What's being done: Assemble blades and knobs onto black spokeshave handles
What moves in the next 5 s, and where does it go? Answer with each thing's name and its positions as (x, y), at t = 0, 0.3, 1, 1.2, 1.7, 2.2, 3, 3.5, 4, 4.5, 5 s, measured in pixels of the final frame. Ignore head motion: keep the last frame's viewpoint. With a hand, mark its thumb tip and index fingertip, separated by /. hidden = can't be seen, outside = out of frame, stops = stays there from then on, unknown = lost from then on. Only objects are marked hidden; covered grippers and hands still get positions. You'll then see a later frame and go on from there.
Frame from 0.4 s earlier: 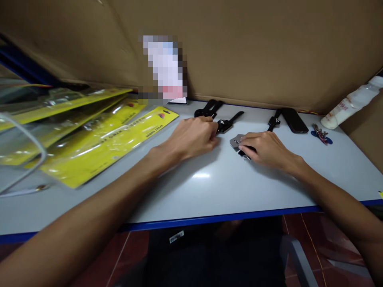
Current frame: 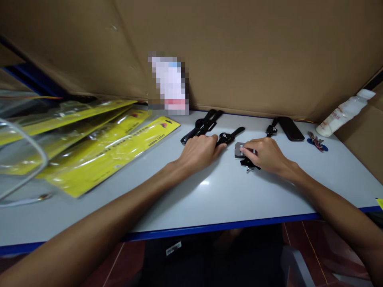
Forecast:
black spokeshave handle: (225, 139) (230, 140) (239, 148) stops
left hand: (224, 144)/(215, 148) (227, 146)/(222, 152) (233, 152)/(231, 159) (231, 151)/(231, 157) stops
right hand: (242, 149)/(245, 158) (245, 145)/(250, 155) (245, 148)/(244, 149) (245, 148)/(236, 149) (247, 149)/(236, 151) (249, 147)/(238, 145) (245, 144)/(240, 144) (241, 146)/(240, 145) (239, 145)/(241, 146) (238, 146)/(238, 146) (236, 145)/(241, 146)

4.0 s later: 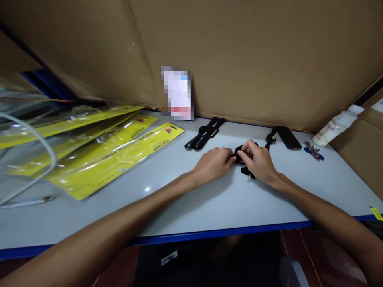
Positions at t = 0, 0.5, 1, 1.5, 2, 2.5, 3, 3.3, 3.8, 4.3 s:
black spokeshave handle: (238, 154) (237, 153) (238, 154) (238, 154) (238, 154) (239, 155) (237, 151) (241, 156) (240, 152) (222, 142)
black cap plate: hidden hidden hidden hidden hidden hidden hidden (248, 153) (250, 139) (249, 146)
left hand: (233, 158)/(231, 164) (233, 157)/(230, 163) (234, 157)/(231, 162) (234, 158)/(230, 163) (234, 158)/(230, 163) (234, 158)/(231, 164) (231, 154)/(230, 162) (235, 160)/(233, 164) (233, 153)/(231, 160) (219, 147)/(213, 146)
right hand: (241, 152)/(242, 153) (240, 153)/(240, 153) (238, 152)/(243, 153) (240, 154)/(243, 151) (243, 154)/(241, 152) (243, 156)/(244, 156) (247, 159)/(246, 158) (242, 155)/(239, 152) (253, 140)/(258, 142) (250, 145)/(254, 149)

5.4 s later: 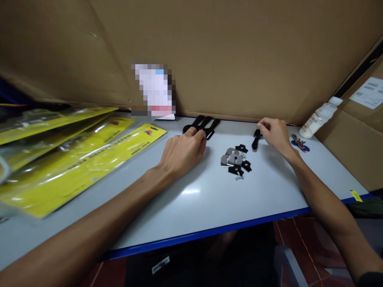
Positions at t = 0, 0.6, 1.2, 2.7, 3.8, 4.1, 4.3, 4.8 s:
black spokeshave handle: (207, 133) (212, 126) stops
black spokeshave handle: (257, 135) (259, 136) (263, 136) (267, 135) (273, 135) stops
left hand: (204, 141)/(203, 140) (220, 155)/(221, 158) (208, 145)/(209, 130) (203, 137)/(206, 127) stops
right hand: (258, 126)/(256, 128) (255, 145)/(261, 149) (258, 145)/(261, 145) (256, 145)/(257, 145) (261, 146)/(262, 146) (262, 146)/(260, 145) (265, 146)/(261, 145) (265, 146)/(261, 146)

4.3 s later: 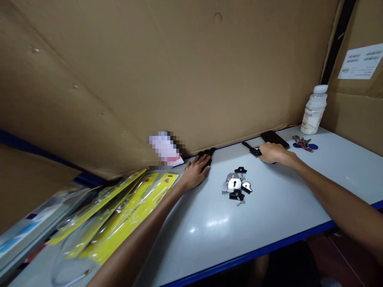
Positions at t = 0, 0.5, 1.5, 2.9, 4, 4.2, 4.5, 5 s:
black spokeshave handle: (256, 151) (255, 151) (255, 151) (223, 173) (226, 177) (224, 176) stops
left hand: (209, 166)/(210, 156) (209, 166)/(211, 156) (203, 161)/(201, 148) (219, 178)/(215, 194) (222, 181)/(222, 194) (221, 178)/(219, 193) stops
right hand: (264, 158)/(263, 157) (264, 158)/(263, 158) (262, 158)/(264, 159) (231, 156)/(235, 159) (229, 177)/(232, 183) (230, 173)/(225, 173) (231, 172)/(224, 173) (232, 173)/(221, 174)

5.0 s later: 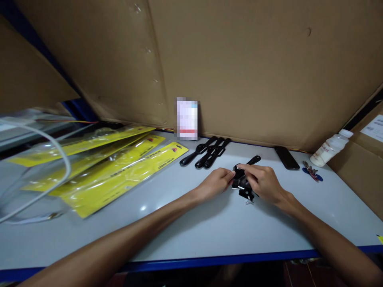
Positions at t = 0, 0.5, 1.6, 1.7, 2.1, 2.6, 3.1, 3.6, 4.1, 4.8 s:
black spokeshave handle: (239, 171) (240, 170) (240, 174) (240, 174) (241, 176) (237, 167) (237, 166) (229, 157) stops
left hand: (238, 172)/(229, 184) (238, 171)/(230, 184) (239, 174)/(230, 186) (239, 175)/(230, 187) (237, 176)/(230, 188) (232, 169)/(227, 181) (234, 170)/(228, 181) (230, 169)/(227, 164) unknown
right hand: (249, 173)/(237, 169) (251, 172)/(239, 171) (243, 173)/(239, 172) (245, 173)/(237, 175) (245, 176)/(243, 177) (257, 175)/(256, 177) (252, 167)/(253, 171) (248, 170)/(245, 172) (249, 174)/(242, 169) (264, 176)/(245, 170)

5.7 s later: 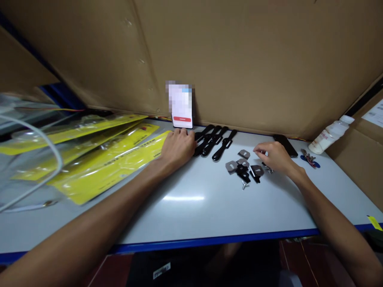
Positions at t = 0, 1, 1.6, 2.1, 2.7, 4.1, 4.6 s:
black spokeshave handle: (196, 137) (211, 136) (229, 147) (232, 150) (227, 152) (237, 170) (233, 159)
slotted steel blade: (257, 170) (257, 170) (259, 166) (242, 155) (228, 150) (236, 167) hidden
left hand: (195, 142)/(193, 139) (214, 141)/(213, 143) (227, 151)/(229, 160) (231, 150)/(230, 166) (229, 152)/(229, 165) (240, 165)/(234, 183) (232, 157)/(230, 169)
right hand: (257, 152)/(252, 155) (255, 158)/(252, 159) (257, 178)/(254, 169) (243, 154)/(248, 161) (252, 152)/(251, 153) (241, 164)/(238, 166) (249, 167)/(249, 169)

